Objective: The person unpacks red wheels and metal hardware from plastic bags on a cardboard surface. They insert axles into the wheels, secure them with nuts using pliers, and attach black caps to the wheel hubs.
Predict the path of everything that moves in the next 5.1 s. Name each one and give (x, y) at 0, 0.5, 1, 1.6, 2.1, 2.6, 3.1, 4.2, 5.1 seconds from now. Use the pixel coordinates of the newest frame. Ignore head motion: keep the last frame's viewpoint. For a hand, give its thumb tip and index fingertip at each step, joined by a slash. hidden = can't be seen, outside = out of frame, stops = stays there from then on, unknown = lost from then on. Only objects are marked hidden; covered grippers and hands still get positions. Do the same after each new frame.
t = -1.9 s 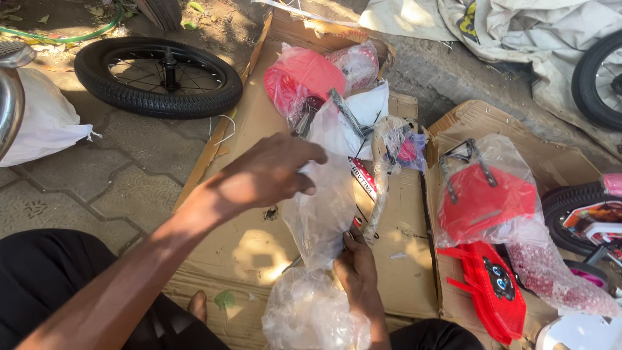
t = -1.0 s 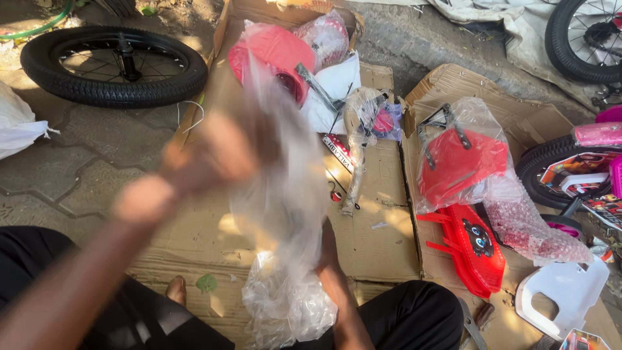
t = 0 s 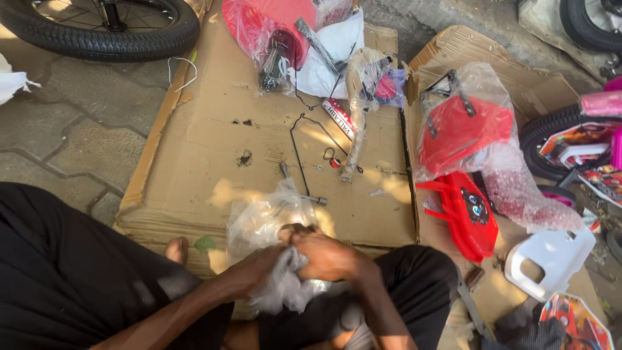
clear plastic bag: (272, 243) (295, 280) (301, 256) (280, 216) stops
black bent wire stays: (303, 124) (303, 124) (303, 124) (288, 136) (254, 117) (235, 130) (234, 148) (228, 163) (217, 171)
red and white lettered pad: (339, 119) (339, 119) (339, 119) (339, 119) (339, 119) (339, 119) (347, 140) hidden hidden
plastic-wrapped handlebar: (360, 87) (360, 87) (360, 87) (360, 87) (360, 87) (360, 87) (360, 87) (360, 87) (145, 93)
left hand: (281, 287)/(286, 254) (279, 282)/(278, 253) (255, 295)/(266, 277) (248, 145)/(246, 154) (256, 108)/(272, 113) (245, 126)/(244, 127) (247, 181)/(249, 172) (252, 177)/(239, 170) (142, 116)/(119, 112)
right hand: (299, 278)/(286, 239) (298, 262)/(293, 249) (338, 175)/(334, 172) (293, 125)/(297, 126) (284, 113)/(283, 107) (294, 143)/(281, 149) (358, 165)/(365, 153) (361, 136)/(370, 133) (338, 117)/(341, 114)

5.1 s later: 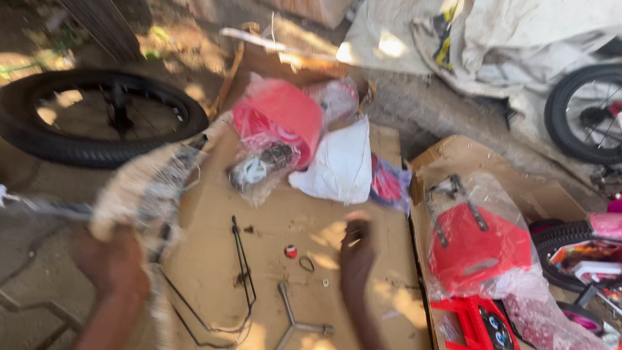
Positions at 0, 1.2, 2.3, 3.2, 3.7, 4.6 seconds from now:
plastic-wrapped handlebar: (141, 194) (129, 219) stops
translucent lilac plastic bag: (389, 185) (306, 287) (294, 283) (317, 278) (322, 283) (332, 282)
left hand: (133, 224)/(108, 218) (276, 260)/(258, 233) (273, 275)/(264, 265) (308, 347)/outside (279, 277)/(266, 279) (288, 281)/(292, 271)
right hand: (347, 223)/(350, 219) (364, 224)/(363, 223) (283, 276)/(289, 258) (355, 235)/(356, 240) (368, 268)/(371, 266) (390, 277)/(390, 270)

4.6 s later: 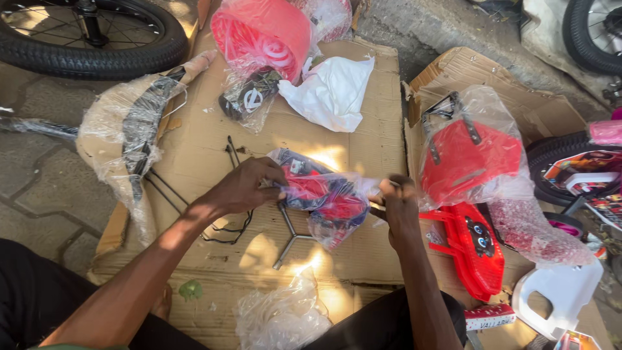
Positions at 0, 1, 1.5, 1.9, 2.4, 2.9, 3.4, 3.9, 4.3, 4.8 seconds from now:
translucent lilac plastic bag: (326, 196) (349, 175) (338, 174) (227, 310) (190, 321) (202, 308) stops
red training wheel with bracket: hidden (317, 151) (326, 145) (323, 144) (323, 144) (323, 144) (316, 148) (303, 139) stops
black metal bracket with axle: hidden hidden hidden (318, 171) (318, 171) (318, 171) (303, 172) (273, 170) stops
small clear hardware packet: hidden hidden hidden (312, 183) (312, 183) (312, 183) (312, 183) (312, 183) (320, 183) (290, 199)
left hand: (280, 191)/(284, 183) (324, 116)/(319, 118) (307, 126)/(305, 130) (222, 252)/(240, 238) (253, 212)/(254, 209) (242, 183)/(244, 184) (247, 184)/(249, 184) (246, 186)/(247, 186) (253, 187)/(252, 189) (282, 199)/(283, 199)
right hand: (380, 188)/(381, 182) (403, 177)/(409, 174) (405, 176)/(401, 173) (236, 286)/(239, 266) (164, 287)/(161, 298) (318, 187)/(330, 167) (314, 179)/(329, 151) (334, 169)/(334, 161) (333, 183)/(330, 180) (289, 202)/(301, 180)

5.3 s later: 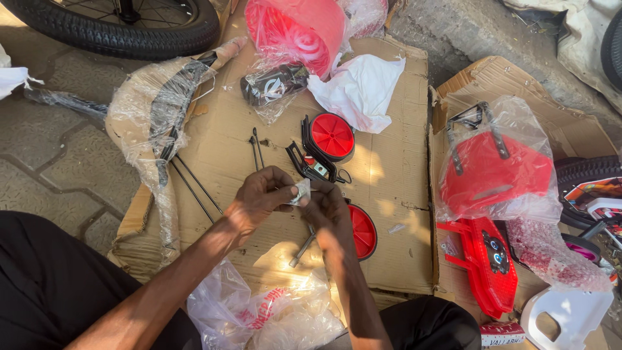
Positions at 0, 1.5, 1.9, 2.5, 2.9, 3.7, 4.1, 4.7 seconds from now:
left hand: (299, 190)/(296, 187) (296, 192)/(291, 196) (292, 190)/(290, 194) (297, 190)/(296, 198) (294, 189)/(294, 197) (293, 199)/(296, 204) (293, 187)/(293, 195) (300, 194)/(302, 199)
right hand: (302, 202)/(307, 191) (303, 202)/(308, 198) (312, 195)/(312, 193) (308, 201)/(306, 203) (308, 201)/(303, 201) (308, 203)/(304, 205) (310, 193)/(310, 191) (309, 197)/(301, 191)

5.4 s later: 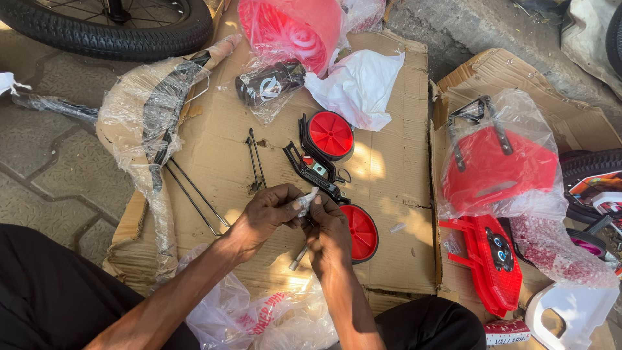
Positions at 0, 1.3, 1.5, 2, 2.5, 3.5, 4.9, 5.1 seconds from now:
black metal bracket with axle: (311, 173) (311, 173) (311, 173) (311, 173) (311, 173) (311, 173) (271, 171) (264, 160)
small clear hardware packet: (306, 202) (302, 198) (298, 199) (299, 200) (291, 196) (296, 209) (293, 226) (293, 226)
left hand: (302, 206)/(305, 210) (300, 200)/(299, 198) (291, 191)/(294, 200) (292, 192)/(294, 203) (282, 188)/(292, 202) (288, 201)/(287, 212) (279, 160)/(282, 161) (277, 149)/(273, 133)
right hand: (319, 198)/(307, 201) (306, 204)/(304, 197) (304, 204)/(304, 197) (301, 205)/(299, 200) (291, 211)/(296, 199) (358, 187)/(359, 185) (333, 212)/(362, 176) (328, 252)/(363, 197)

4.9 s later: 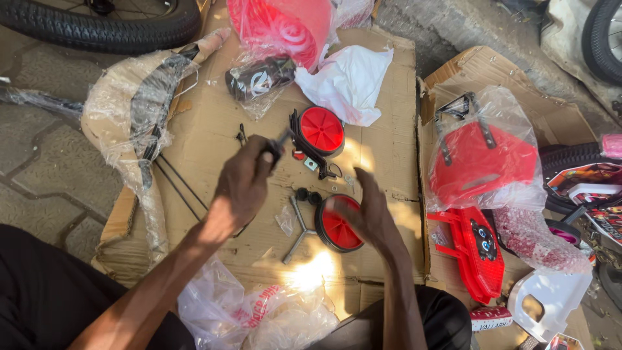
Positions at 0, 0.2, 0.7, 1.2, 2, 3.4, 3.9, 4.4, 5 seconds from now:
red training wheel: (341, 223) (338, 218) (372, 200) (324, 182) (321, 171) (314, 192) (309, 186) (308, 176) (293, 147)
black metal bracket with axle: (264, 163) (255, 153) (264, 174) (285, 194) (285, 180) (276, 198) (273, 199) (266, 191) (244, 198)
left hand: (270, 155)/(273, 155) (269, 143)/(264, 128) (282, 160)/(275, 134) (299, 199)/(301, 171) (295, 188)/(295, 176) (285, 203)/(308, 189) (275, 200)/(296, 189) (277, 189)/(293, 182) (296, 202)/(294, 175)
right hand: (324, 206)/(352, 171) (320, 246)/(354, 191) (380, 195)/(343, 175) (337, 187)/(338, 172) (302, 208)/(323, 160) (302, 234)/(326, 177) (303, 219)/(321, 174) (343, 183)/(349, 164) (351, 189)/(357, 188)

